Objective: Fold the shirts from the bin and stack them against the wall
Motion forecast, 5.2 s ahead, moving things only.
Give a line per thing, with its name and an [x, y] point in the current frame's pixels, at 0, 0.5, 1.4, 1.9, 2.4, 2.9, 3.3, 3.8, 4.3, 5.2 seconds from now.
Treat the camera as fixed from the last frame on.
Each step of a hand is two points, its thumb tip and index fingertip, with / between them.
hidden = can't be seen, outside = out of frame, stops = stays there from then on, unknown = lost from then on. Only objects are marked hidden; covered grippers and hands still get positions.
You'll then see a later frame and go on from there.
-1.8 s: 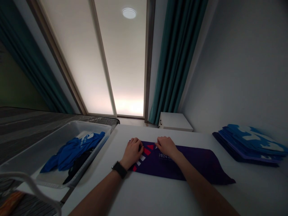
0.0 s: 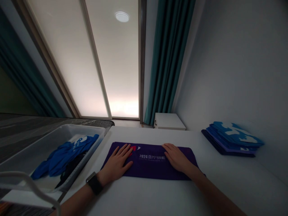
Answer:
purple printed shirt: [152, 161] [150, 161] [148, 160] [148, 161] stops
left hand: [132, 162]/[134, 149] [130, 161]/[133, 148] [164, 149]/[167, 148] [165, 149]/[165, 149] [163, 146]/[165, 148] [164, 146]/[166, 148] [168, 150]/[170, 149] [172, 152]/[172, 153] stops
right hand: [165, 152]/[161, 147] [169, 153]/[164, 146] [176, 151]/[168, 145] [176, 152]/[170, 146] [178, 151]/[171, 146] [184, 150]/[179, 149] [199, 172]/[196, 174] [204, 178]/[195, 175] [204, 176]/[199, 171] [202, 176]/[194, 165]

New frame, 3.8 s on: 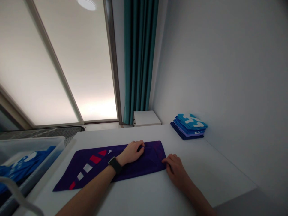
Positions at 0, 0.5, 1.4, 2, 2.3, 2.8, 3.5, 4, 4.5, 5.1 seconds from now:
left hand: [143, 148]/[144, 149] [142, 148]/[143, 148] [142, 148]/[143, 149] [144, 149]/[144, 148] [143, 148]/[144, 148] [143, 147]/[143, 148] [137, 145]/[139, 144] [105, 151]/[108, 150] [97, 153]/[95, 159] [94, 154]/[95, 155]
right hand: [170, 164]/[163, 164] [170, 162]/[166, 159] [169, 163]/[163, 155] [170, 156]/[164, 153] [162, 149]/[156, 145] [162, 148]/[156, 146] [159, 155]/[152, 149] [157, 152]/[151, 149] [147, 148]/[148, 148] [148, 146]/[149, 148]

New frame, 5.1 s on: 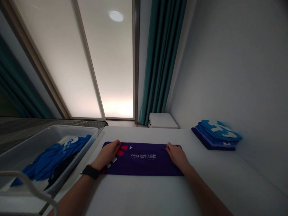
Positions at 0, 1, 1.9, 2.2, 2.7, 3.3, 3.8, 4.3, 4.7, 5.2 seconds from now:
purple printed shirt: [142, 158] [143, 159] [142, 157] [143, 157] [142, 159] [143, 160] [147, 161] [150, 163] stops
left hand: [119, 146]/[120, 147] [138, 159]/[139, 148] [143, 162]/[150, 150] unknown
right hand: [167, 148]/[168, 150] [156, 157]/[157, 147] [160, 156]/[160, 145] [161, 153]/[160, 143] [161, 150]/[158, 141] [157, 148]/[158, 141] [153, 145]/[157, 139] [146, 144]/[146, 136] [146, 149]/[147, 140] [144, 149]/[145, 140]

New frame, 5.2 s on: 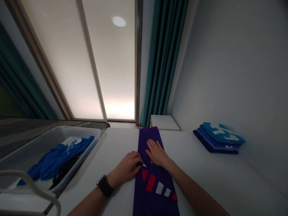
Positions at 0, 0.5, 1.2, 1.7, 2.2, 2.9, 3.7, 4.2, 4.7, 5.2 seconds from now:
purple printed shirt: [153, 163] [153, 163] [153, 164] [153, 165] [153, 160] [153, 158] [153, 158] [155, 171] [153, 158] [153, 159]
left hand: [139, 166]/[144, 165] [141, 172]/[144, 173] [142, 176]/[145, 168] [144, 183]/[144, 184] [145, 173]/[144, 178] [146, 162]/[140, 172] [146, 163]/[146, 169] [147, 179]/[144, 187] [145, 148]/[141, 152] [141, 151]/[141, 152]
right hand: [146, 150]/[147, 142] [149, 161]/[147, 151] [151, 168]/[148, 166] outside/[148, 198] [149, 185]/[148, 184] [164, 164]/[158, 167] [163, 179]/[161, 177] [171, 201]/[169, 203] [160, 158]/[160, 156] [162, 154]/[162, 153]

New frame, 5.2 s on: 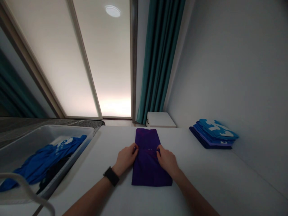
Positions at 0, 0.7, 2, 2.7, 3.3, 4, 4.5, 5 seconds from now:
left hand: [137, 150]/[137, 150] [136, 149]/[137, 149] [134, 145]/[135, 147] [134, 147]/[136, 148] [130, 155]/[130, 164] [137, 179]/[140, 183] [130, 196]/[144, 186] [127, 194]/[140, 188]
right hand: [159, 152]/[158, 151] [159, 152]/[157, 151] [161, 150]/[157, 148] [143, 162]/[141, 152] [142, 164]/[141, 152] unknown

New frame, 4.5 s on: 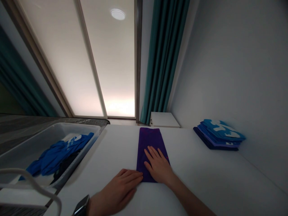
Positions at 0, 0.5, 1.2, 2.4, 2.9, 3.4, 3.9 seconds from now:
left hand: [134, 189]/[147, 181] [131, 187]/[144, 182] [136, 160]/[140, 162] [134, 157]/[139, 152] [144, 168]/[147, 150] [145, 170]/[149, 154] unknown

